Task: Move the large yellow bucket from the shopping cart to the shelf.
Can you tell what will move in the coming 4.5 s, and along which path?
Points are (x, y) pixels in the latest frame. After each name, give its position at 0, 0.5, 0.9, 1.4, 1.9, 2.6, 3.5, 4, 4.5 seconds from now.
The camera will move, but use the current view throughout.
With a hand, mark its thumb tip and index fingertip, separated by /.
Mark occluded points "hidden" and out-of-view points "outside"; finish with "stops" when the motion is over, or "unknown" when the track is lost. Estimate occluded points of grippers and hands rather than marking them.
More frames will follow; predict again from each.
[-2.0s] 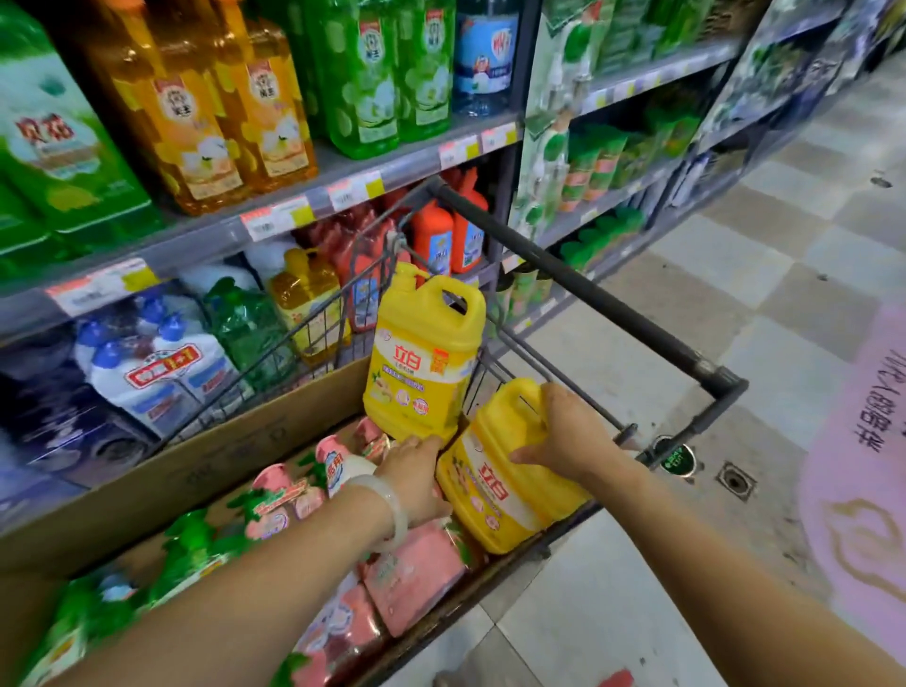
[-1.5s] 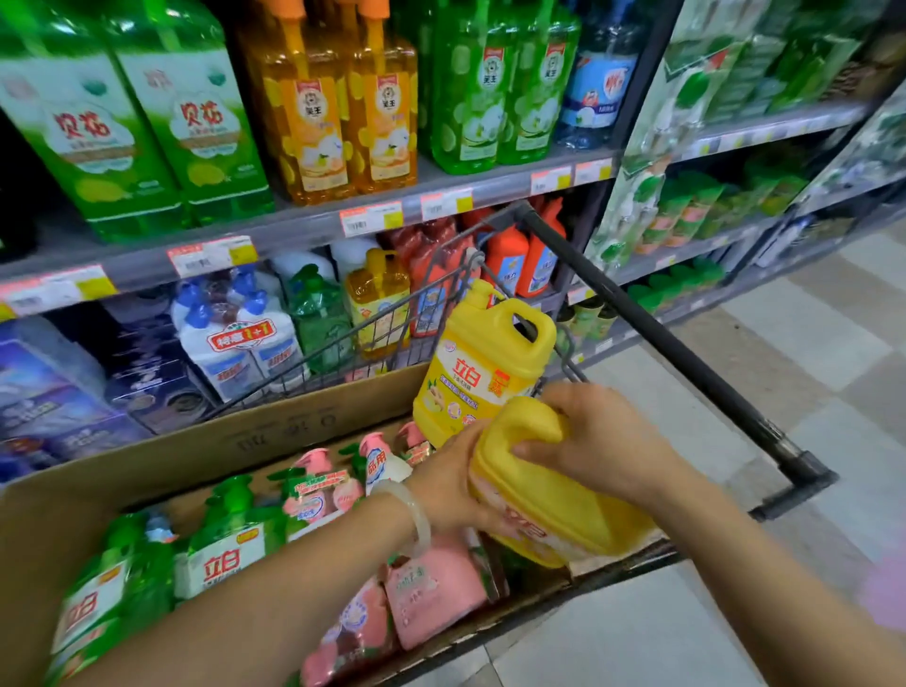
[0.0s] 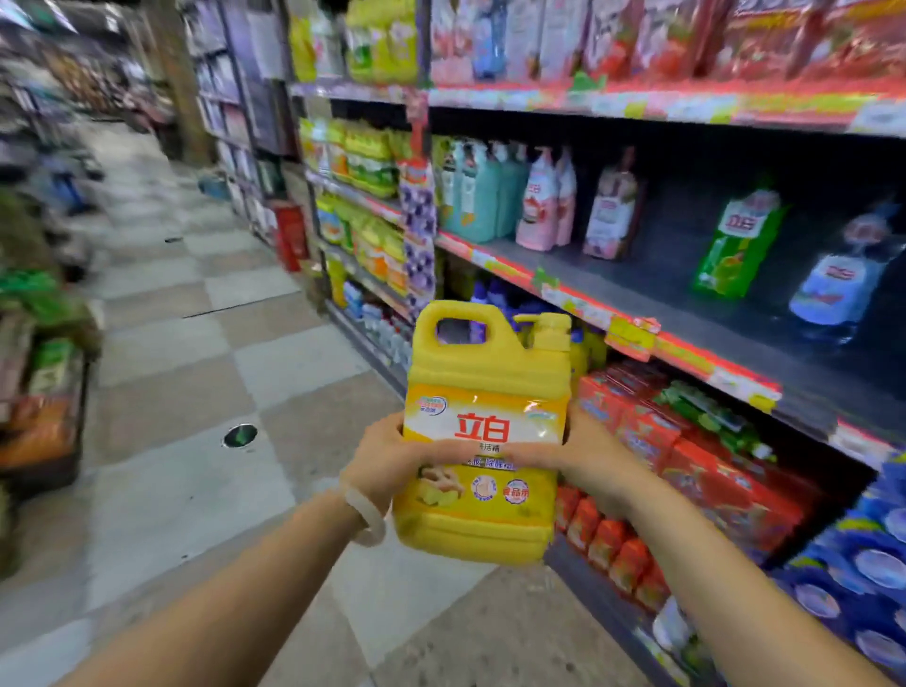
large yellow detergent jug: (484, 432) (385, 277) (337, 240) (327, 205) (358, 167) (397, 166) (399, 167) (398, 168) hidden
left hand: (474, 461)/(467, 429) (384, 299)/(378, 291) (334, 253)/(336, 253) (326, 217)/(331, 216) (354, 176)/(360, 177) (396, 185)/(402, 177) (393, 191)/(397, 187) (384, 216)/(399, 204) (351, 268)/(374, 262)
right hand: (504, 460)/(502, 407) (396, 295)/(398, 266) (348, 259)/(353, 236) (334, 220)/(348, 211) (363, 185)/(380, 174) (397, 182)/(422, 173) (397, 192)/(419, 186) (384, 215)/(397, 211) (346, 270)/(364, 268)

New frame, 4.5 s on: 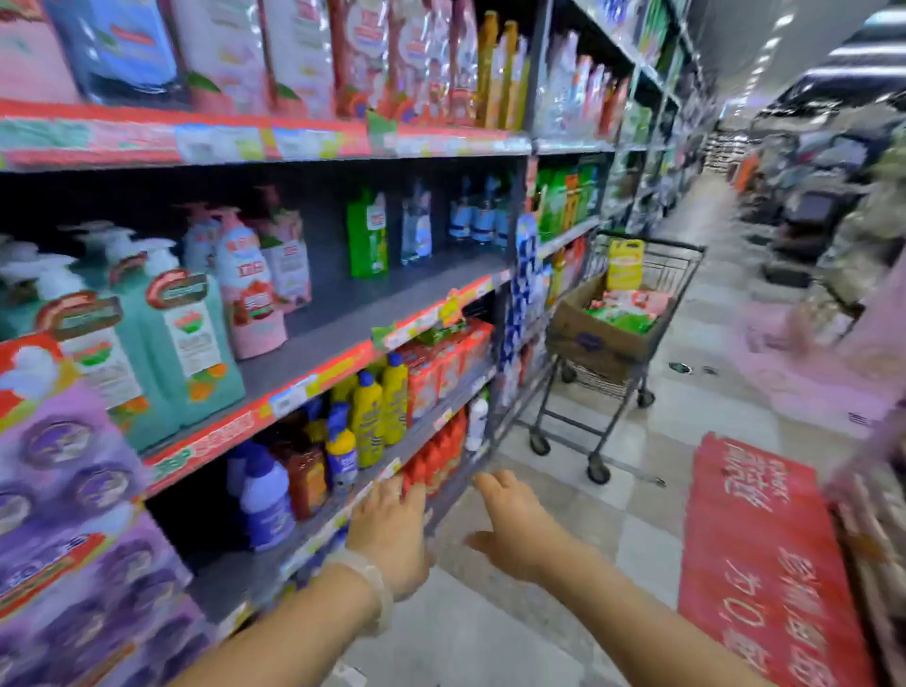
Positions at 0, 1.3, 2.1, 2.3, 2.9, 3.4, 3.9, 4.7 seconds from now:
large yellow detergent jug with orange label corner: (624, 265) (624, 265) (624, 265) (624, 265) (627, 264) (621, 268) (617, 273) (618, 240)
left hand: (438, 536)/(425, 482) (667, 322)/(661, 304) (661, 267)/(652, 255) (652, 257)/(643, 248) (632, 251)/(621, 243) (627, 266)/(613, 261) (632, 273)/(613, 270) (653, 230)/(630, 239)
right hand: (465, 528)/(467, 479) (683, 319)/(687, 307) (673, 265)/(673, 257) (662, 256)/(661, 249) (636, 248)/(634, 236) (628, 253)/(628, 243) (627, 263)/(628, 255) (651, 234)/(638, 215)

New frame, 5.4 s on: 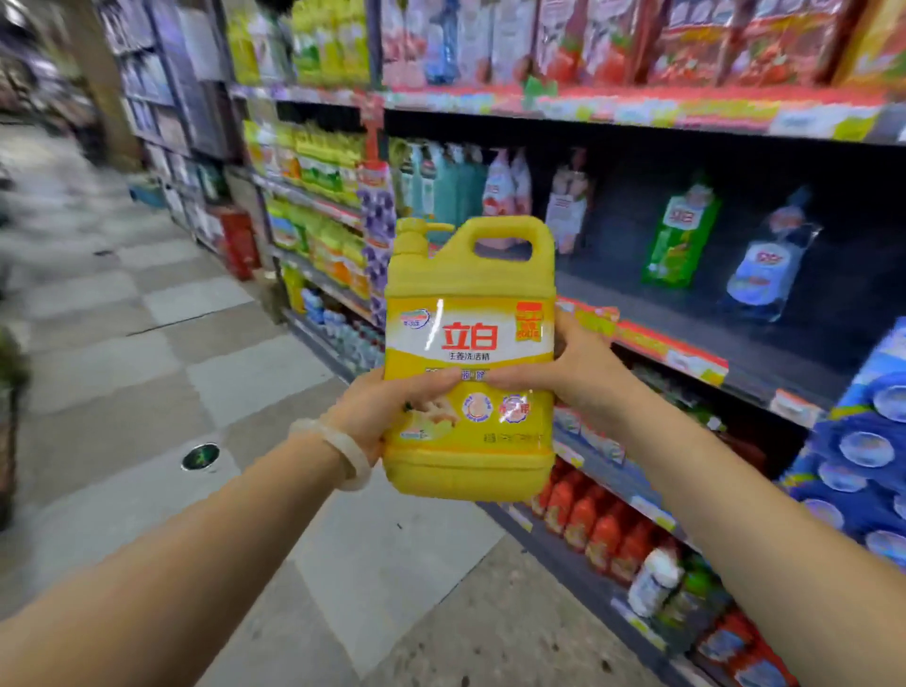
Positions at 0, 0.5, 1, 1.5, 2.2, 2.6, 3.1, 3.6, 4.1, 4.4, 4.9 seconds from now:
large yellow detergent jug with orange label corner: (469, 361) (338, 238) (269, 199) (284, 177) (324, 170) (335, 173) (346, 174) (354, 166) (366, 170) (368, 167) (374, 168)
left hand: (460, 384)/(467, 370) (332, 246)/(336, 245) (260, 201)/(269, 205) (277, 178)/(284, 180) (315, 183)/(318, 178) (327, 187)/(333, 180) (337, 189)/(352, 186) (351, 183)/(362, 180) (363, 187)/(372, 183) (367, 185)/(371, 174) (370, 190)/(371, 190)
right hand: (490, 388)/(502, 321) (350, 248)/(358, 211) (276, 205)/(290, 186) (289, 183)/(299, 168) (328, 191)/(344, 173) (339, 196)/(355, 182) (348, 199)/(362, 181) (360, 188)/(369, 162) (364, 194)/(390, 172) (369, 192)/(391, 169) (374, 194)/(389, 172)

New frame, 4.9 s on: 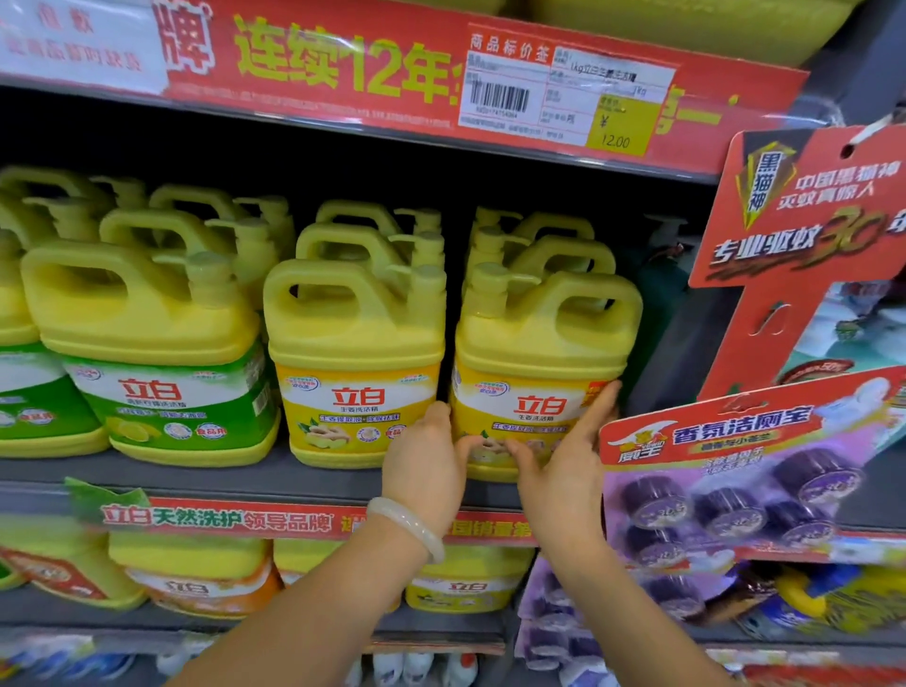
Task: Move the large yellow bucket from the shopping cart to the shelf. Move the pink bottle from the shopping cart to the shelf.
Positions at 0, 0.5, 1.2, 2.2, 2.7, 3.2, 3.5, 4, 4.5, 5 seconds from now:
large yellow detergent jug with orange label corner: (541, 371) (538, 375) (536, 369) (521, 381) (521, 381) hidden hidden hidden hidden hidden
left hand: (480, 422)/(446, 409) (444, 426)/(422, 415) (368, 415)/(293, 369) (395, 571)/(373, 480) outside/(708, 671) outside outside outside outside outside
right hand: (509, 435)/(615, 375) (499, 433)/(612, 374) (476, 433)/(580, 415) (425, 573)/(463, 476) outside outside unknown

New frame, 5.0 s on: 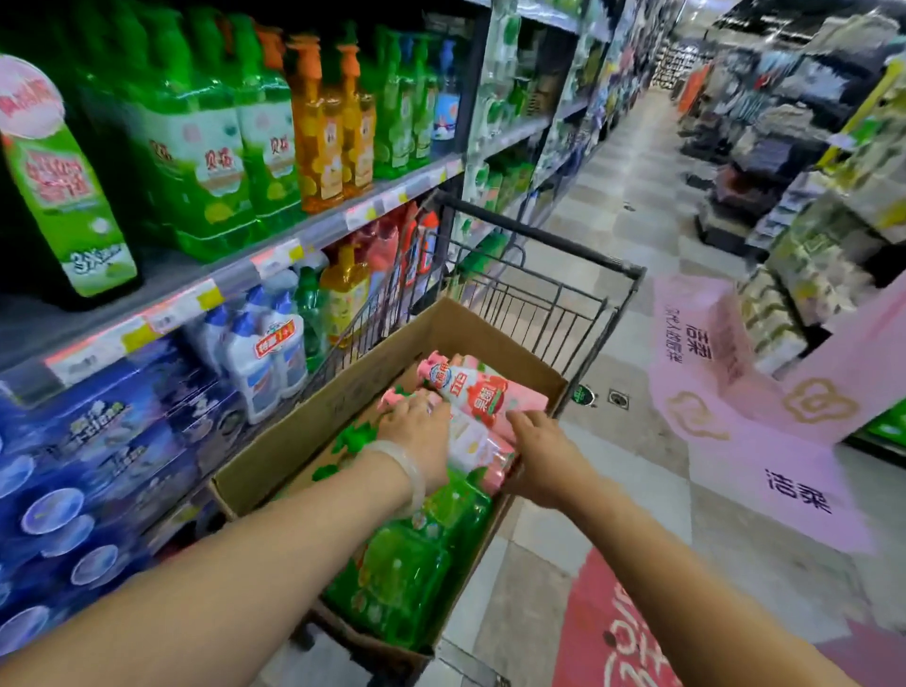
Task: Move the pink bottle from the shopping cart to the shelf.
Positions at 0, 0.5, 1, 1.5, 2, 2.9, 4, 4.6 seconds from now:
pink pump bottle with pomegranate label: (488, 397) (484, 397) (487, 407) (492, 378) (367, 477) hidden hidden hidden
left hand: (440, 464)/(438, 396) (467, 446)/(444, 413) (496, 425)/(473, 412) (530, 399)/(497, 388) (430, 539)/(397, 491) unknown
right hand: (493, 480)/(504, 412) (481, 404)/(488, 374) (486, 416)/(476, 389) (506, 394)/(485, 380) (393, 536)/(342, 465) unknown

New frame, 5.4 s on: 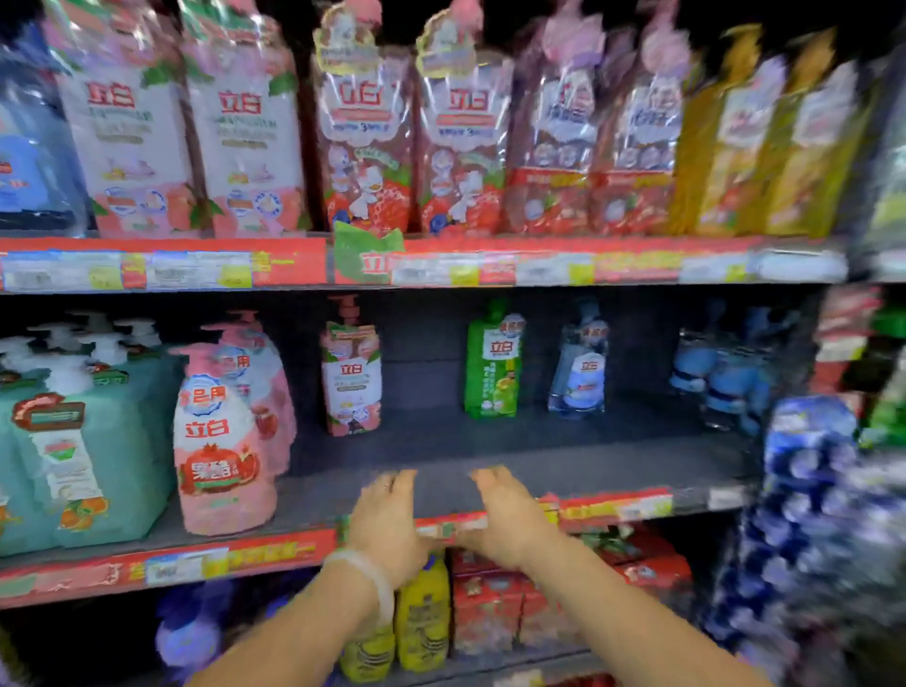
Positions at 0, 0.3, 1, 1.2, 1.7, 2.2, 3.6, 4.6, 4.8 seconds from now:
pink pump bottle with white peach label: outside outside outside outside outside outside outside (578, 660) (479, 547)
left hand: (441, 526)/(418, 465) (783, 597)/(744, 512) outside outside outside outside outside outside/(572, 657) (530, 625)/(465, 543)
right hand: (452, 528)/(469, 470) (799, 619)/(806, 550) outside outside outside outside outside outside/(576, 613) (512, 591)/(487, 514)

